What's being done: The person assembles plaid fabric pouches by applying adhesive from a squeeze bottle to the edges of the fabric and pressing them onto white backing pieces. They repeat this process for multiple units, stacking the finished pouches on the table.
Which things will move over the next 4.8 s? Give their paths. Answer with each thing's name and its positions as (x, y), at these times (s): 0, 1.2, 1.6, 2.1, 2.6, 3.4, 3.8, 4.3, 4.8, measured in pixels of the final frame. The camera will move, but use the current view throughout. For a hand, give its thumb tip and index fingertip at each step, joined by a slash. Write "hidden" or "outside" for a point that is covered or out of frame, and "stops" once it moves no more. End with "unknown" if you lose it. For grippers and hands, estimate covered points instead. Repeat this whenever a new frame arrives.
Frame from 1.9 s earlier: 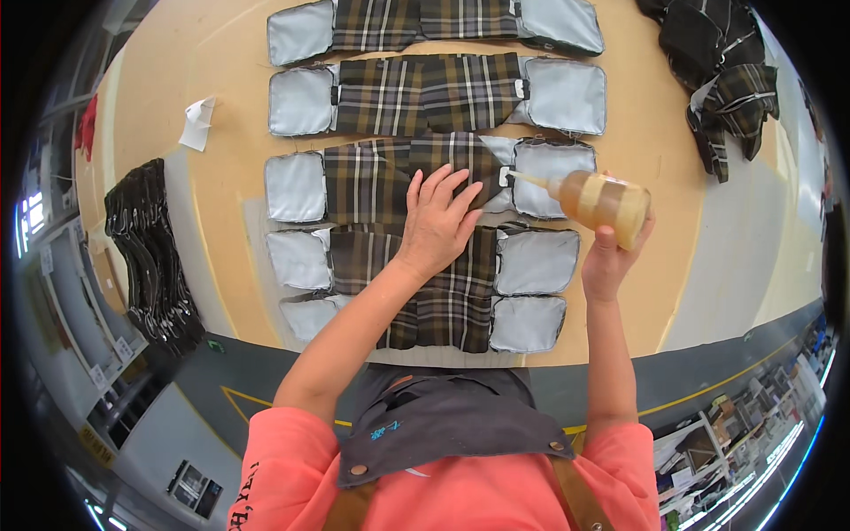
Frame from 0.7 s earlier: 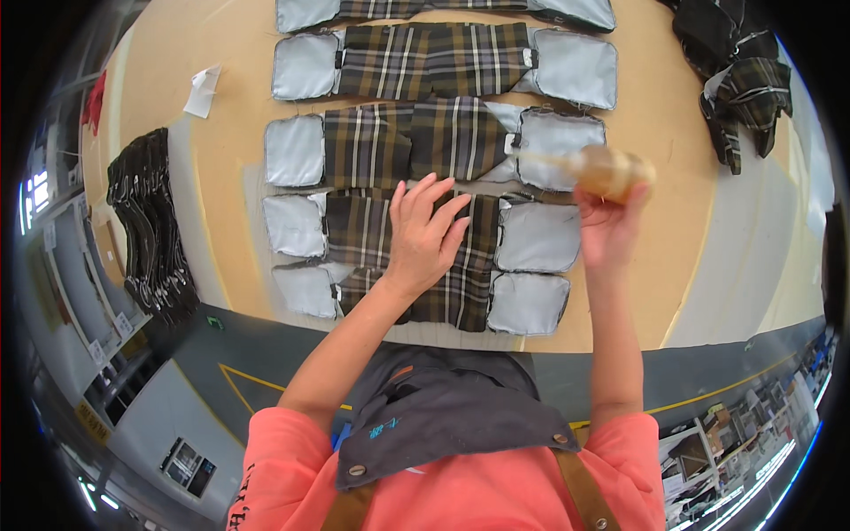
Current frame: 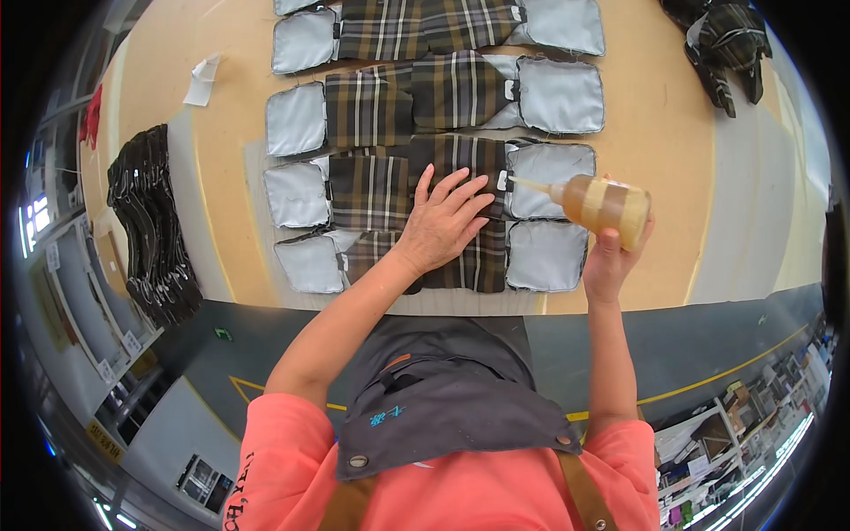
glue squeeze bottle: (603, 207) (649, 247) (586, 280) (574, 287) (594, 269) (407, 247) (399, 258) (401, 263) (450, 124)
left hand: (480, 221)/(489, 199) (501, 284)/(512, 269) (475, 287)/(488, 271) (472, 287)/(484, 270) (461, 292)/(471, 273) (434, 309)/(426, 283) (434, 323)/(428, 303) (432, 327)/(429, 313) (424, 288)/(418, 274)
right hand: (613, 228)/(636, 191) (678, 272)/(654, 232) (595, 305)/(621, 260) (571, 315)/(607, 262) (624, 290)/(614, 251) (406, 275)/(438, 205) (397, 288)/(423, 218) (398, 295)/(425, 221) (493, 128)/(434, 111)

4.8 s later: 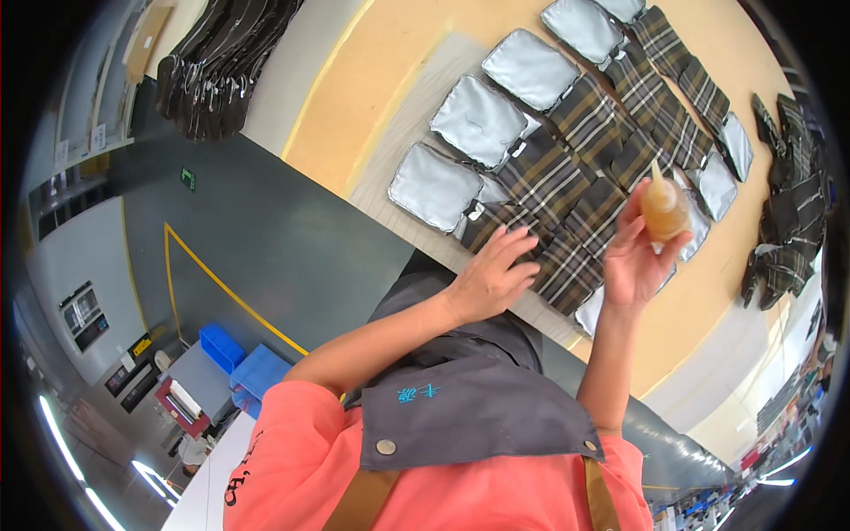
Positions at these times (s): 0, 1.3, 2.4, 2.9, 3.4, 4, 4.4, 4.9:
glue squeeze bottle: (663, 208) (595, 182) (687, 156) (644, 131) (640, 136) (642, 138) (731, 136) (686, 100)
left hand: (527, 280)/(535, 267) (562, 236)/(564, 207) (606, 167)/(606, 118) (606, 184)/(606, 140) (606, 185)/(603, 144) (606, 186)/(604, 143) (649, 135)/(651, 91) (647, 151)/(646, 108)
right hand: (686, 239)/(657, 190) (590, 203)/(624, 169) (714, 175)/(695, 151) (646, 140)/(670, 130) (634, 150)/(668, 131) (658, 148)/(665, 133) (755, 163)/(734, 132) (695, 109)/(705, 107)

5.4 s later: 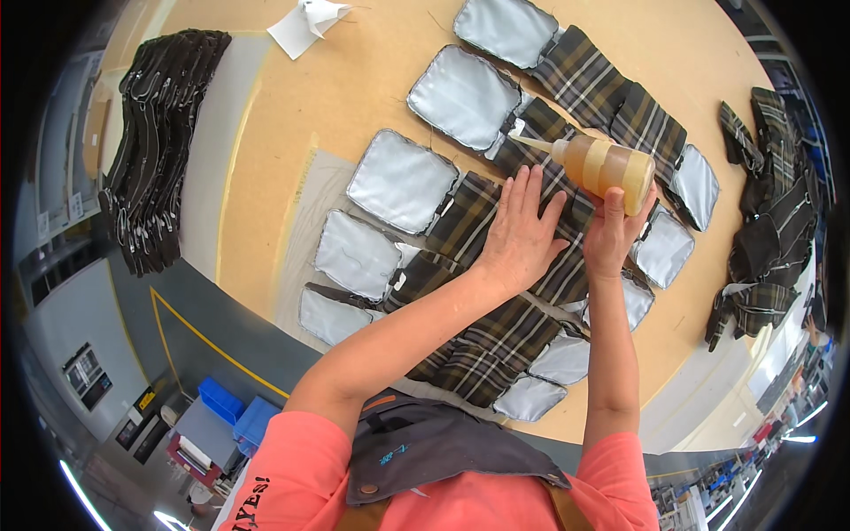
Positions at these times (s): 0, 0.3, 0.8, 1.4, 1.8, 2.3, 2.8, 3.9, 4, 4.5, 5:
glue squeeze bottle: (607, 169) (610, 170) (722, 169) (662, 95) (640, 88) (646, 87) (739, 264) hidden hidden hidden (635, 409)
plaid zippered pouch panel: (620, 101) (620, 101) (620, 101) (620, 101) (620, 101) (620, 101) (629, 110) (591, 82) (590, 82) (602, 87) (603, 89)
left hand: (562, 243)/(561, 191) (566, 249)/(567, 198) (609, 123)/(596, 67) (613, 148)/(603, 95) (612, 154)/(604, 104) unknown
right hand: (618, 185)/(636, 161) (626, 186)/(637, 162) (743, 209)/(719, 161) (673, 110)/(679, 102) (653, 98)/(657, 93) (658, 99)/(660, 93) (753, 283)/(738, 249) (613, 138)/(635, 132) (609, 132)/(628, 127) (633, 152)/(643, 140) (675, 165)/(678, 162)

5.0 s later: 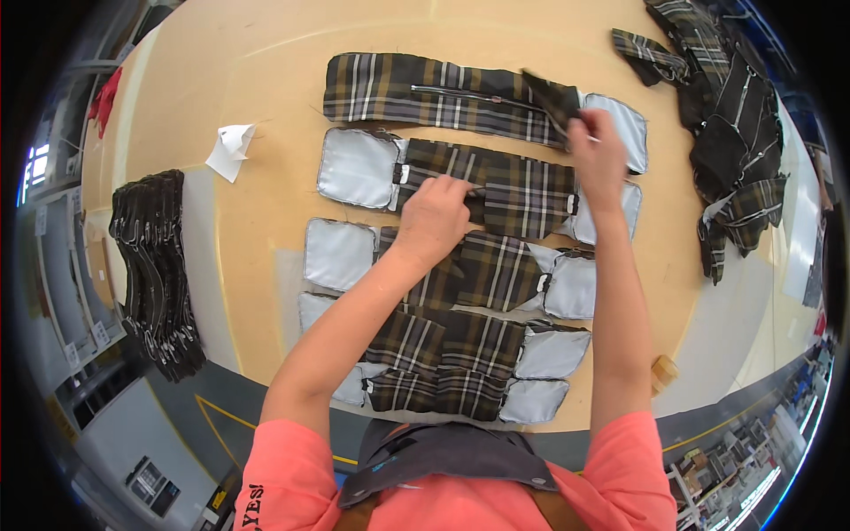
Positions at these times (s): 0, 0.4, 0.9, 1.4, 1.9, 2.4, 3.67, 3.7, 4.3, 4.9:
plaid zippered pouch panel: (471, 96) (503, 103) stops
plaid zippered pouch panel: (462, 268) (462, 268) (459, 267) (461, 266) (441, 259) (462, 260) (463, 268) stops
left hand: (456, 200)/(465, 183) (319, 168)/(321, 151) (455, 277)/(449, 248) (420, 271)/(422, 244) (304, 234)/(301, 214) (312, 226)/(298, 214) (341, 307)/(343, 294) (324, 303)/(328, 292) (353, 344)/(343, 331) (401, 387)/(403, 377)
right hand: (581, 125)/(585, 120) (570, 204)/(581, 193) (527, 212)/(530, 205) (511, 275)/(522, 262) (510, 283)/(513, 278) (606, 271)/(605, 264) (544, 335)/(543, 325) (565, 342)/(561, 330) (525, 368)/(539, 361) (485, 384)/(489, 380)

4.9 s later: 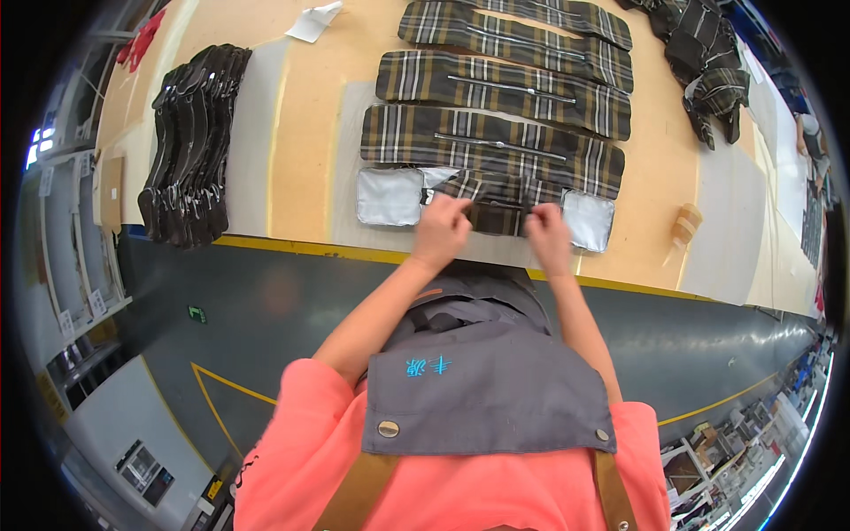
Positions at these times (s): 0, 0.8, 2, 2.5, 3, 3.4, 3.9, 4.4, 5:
plaid zippered pouch panel: (537, 8) (537, 8) (537, 8) (537, 8) (523, 12) outside (522, 48) (514, 88) (524, 91)
plaid zippered pouch panel: (522, 42) (522, 42) (522, 42) (522, 42) (522, 42) (522, 42) (524, 65) hidden hidden
left hand: (457, 216)/(460, 202) (369, 186)/(359, 183) (475, 54)/(460, 23) (485, 12)/outside outside outside (414, 26)/(399, 31) (388, 59)/(381, 63) (382, 71)/(374, 74)
right hand: (538, 220)/(541, 215) (608, 222)/(615, 220) (553, 67)/(571, 44) (570, 28)/(584, 11) (622, 38)/(632, 42) (660, 40)/(658, 43) (632, 79)/(632, 86) (638, 119)/(635, 118) (654, 131)/(648, 127)

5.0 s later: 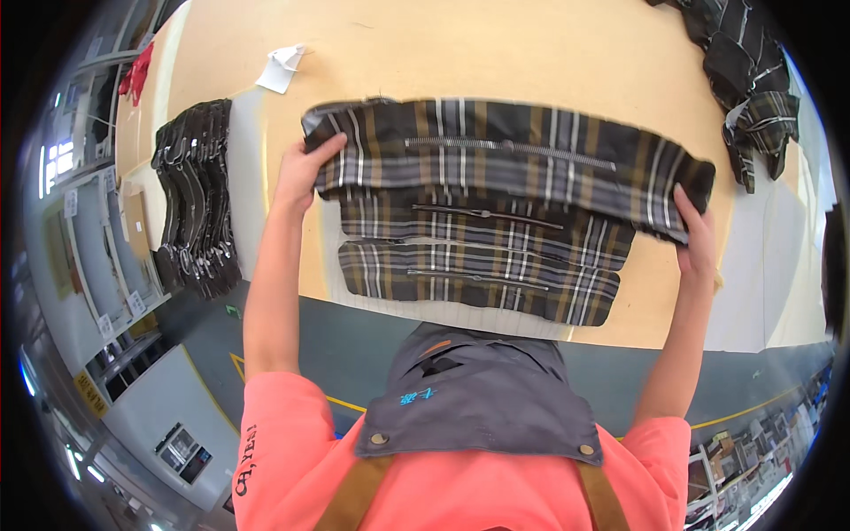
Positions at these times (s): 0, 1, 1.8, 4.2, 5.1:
plaid zippered pouch panel: (509, 150) (482, 275) (412, 325) hidden hidden
plaid zippered pouch panel: (478, 281) hidden hidden (239, 375) (251, 199)
left hand: (346, 140)/(343, 138) (353, 249)/(348, 237) (513, 399)/(501, 354) (353, 344)/(317, 314) (262, 282)/(269, 276)
right hand: (676, 193)/(671, 180) (615, 296)/(620, 285) (553, 362)/(610, 285) unknown

